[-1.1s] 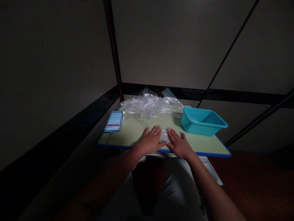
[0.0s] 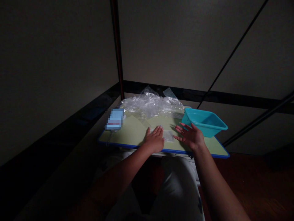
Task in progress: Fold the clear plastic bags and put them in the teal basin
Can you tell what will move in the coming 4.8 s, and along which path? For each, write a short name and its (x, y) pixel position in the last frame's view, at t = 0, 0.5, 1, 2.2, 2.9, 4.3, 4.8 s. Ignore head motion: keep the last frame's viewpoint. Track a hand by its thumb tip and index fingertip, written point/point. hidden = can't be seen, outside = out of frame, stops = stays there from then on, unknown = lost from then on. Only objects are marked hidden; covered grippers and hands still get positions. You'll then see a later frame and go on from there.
folded clear plastic bag: (167, 136) (167, 135) (165, 135) (163, 137) (157, 132) (156, 134) (157, 135)
left hand: (164, 138)/(164, 129) (164, 138)/(164, 130) (164, 139)/(163, 130) (159, 146)/(162, 138) (156, 147)/(162, 136) (152, 131)/(157, 125) (149, 133)/(156, 130)
right hand: (191, 123)/(179, 122) (183, 130)/(175, 127) (166, 141)/(166, 132) (167, 137)/(165, 130) (153, 138)/(154, 129) (155, 146)/(156, 136) (161, 144)/(158, 140)

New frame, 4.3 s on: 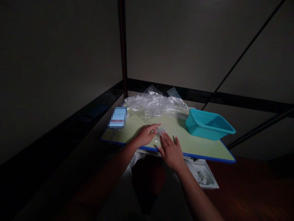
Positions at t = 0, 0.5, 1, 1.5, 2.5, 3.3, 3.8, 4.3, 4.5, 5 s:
left hand: (156, 131)/(161, 125) (152, 133)/(159, 131) (152, 134)/(158, 132) (146, 138)/(154, 138) (147, 138)/(155, 138) (148, 140)/(157, 139) (148, 142)/(157, 143) (154, 136)/(157, 128) (156, 138)/(160, 133) (154, 137)/(159, 129)
right hand: (158, 147)/(159, 137) (164, 146)/(162, 141) (161, 147)/(157, 142) (161, 147)/(157, 142) (161, 150)/(155, 140) (162, 148)/(157, 136) (158, 141)/(158, 130) (155, 145)/(153, 135) (154, 147)/(153, 137) (164, 137)/(162, 128)

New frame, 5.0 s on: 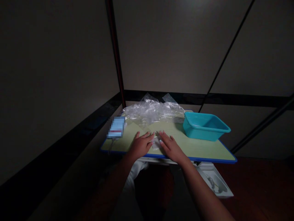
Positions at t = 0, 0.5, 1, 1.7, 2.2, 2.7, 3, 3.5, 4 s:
left hand: (152, 143)/(156, 135) (154, 144)/(156, 137) (155, 147)/(155, 136) (155, 148)/(154, 135) stops
right hand: (161, 143)/(159, 133) (159, 146)/(156, 136) (157, 145)/(154, 135) (155, 147)/(156, 137) (159, 156)/(156, 143) (163, 152)/(160, 142) (157, 148)/(154, 139) (158, 147)/(157, 137) (162, 156)/(159, 144)

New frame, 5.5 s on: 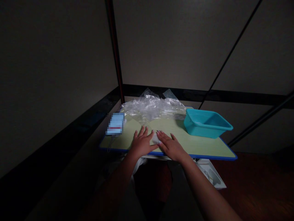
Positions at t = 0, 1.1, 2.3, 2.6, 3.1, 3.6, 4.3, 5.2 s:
right hand: (159, 143)/(157, 134) (159, 143)/(159, 133) (160, 149)/(160, 133) (160, 148)/(159, 133) (161, 142)/(161, 130) (159, 142)/(158, 133) (159, 143)/(158, 133) (163, 152)/(160, 141)

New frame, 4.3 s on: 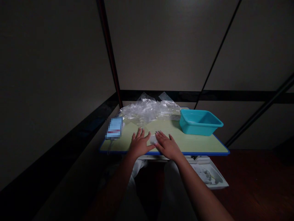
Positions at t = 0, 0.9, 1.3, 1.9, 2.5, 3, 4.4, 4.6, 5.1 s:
folded clear plastic bag: (153, 139) (155, 140) (156, 140) (157, 140) (156, 140) (156, 139) (183, 129) (192, 130) (217, 124)
right hand: (155, 143)/(155, 134) (159, 151)/(157, 141) (175, 125)/(170, 126) (170, 125)/(166, 126) (167, 135)/(163, 136) (163, 136)/(159, 139) (192, 131)/(191, 127) (199, 131)/(200, 132) (224, 125)/(227, 127)

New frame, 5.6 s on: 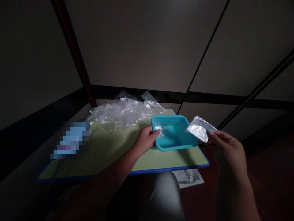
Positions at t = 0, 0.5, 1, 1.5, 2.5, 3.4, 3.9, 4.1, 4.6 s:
folded clear plastic bag: (201, 130) (159, 136) (153, 135) (152, 135) (151, 135) (160, 123) (160, 123) (160, 123) hidden
teal plastic basin: (175, 133) (165, 139) (163, 140) (163, 141) (161, 138) (164, 135) (172, 123) stops
left hand: (161, 130)/(159, 135) (149, 138)/(149, 143) (149, 140)/(148, 146) (149, 142)/(149, 147) (148, 137)/(149, 141) (152, 127)/(150, 134) (128, 123)/(127, 122) (131, 127)/(131, 121) (129, 126)/(130, 123)
right hand: (208, 132)/(211, 133) (163, 133)/(167, 133) (156, 133)/(158, 135) (154, 133)/(155, 136) (149, 134)/(149, 136) (161, 152)/(160, 147) (167, 129)/(168, 129) (164, 126)/(165, 120) (130, 125)/(131, 119)

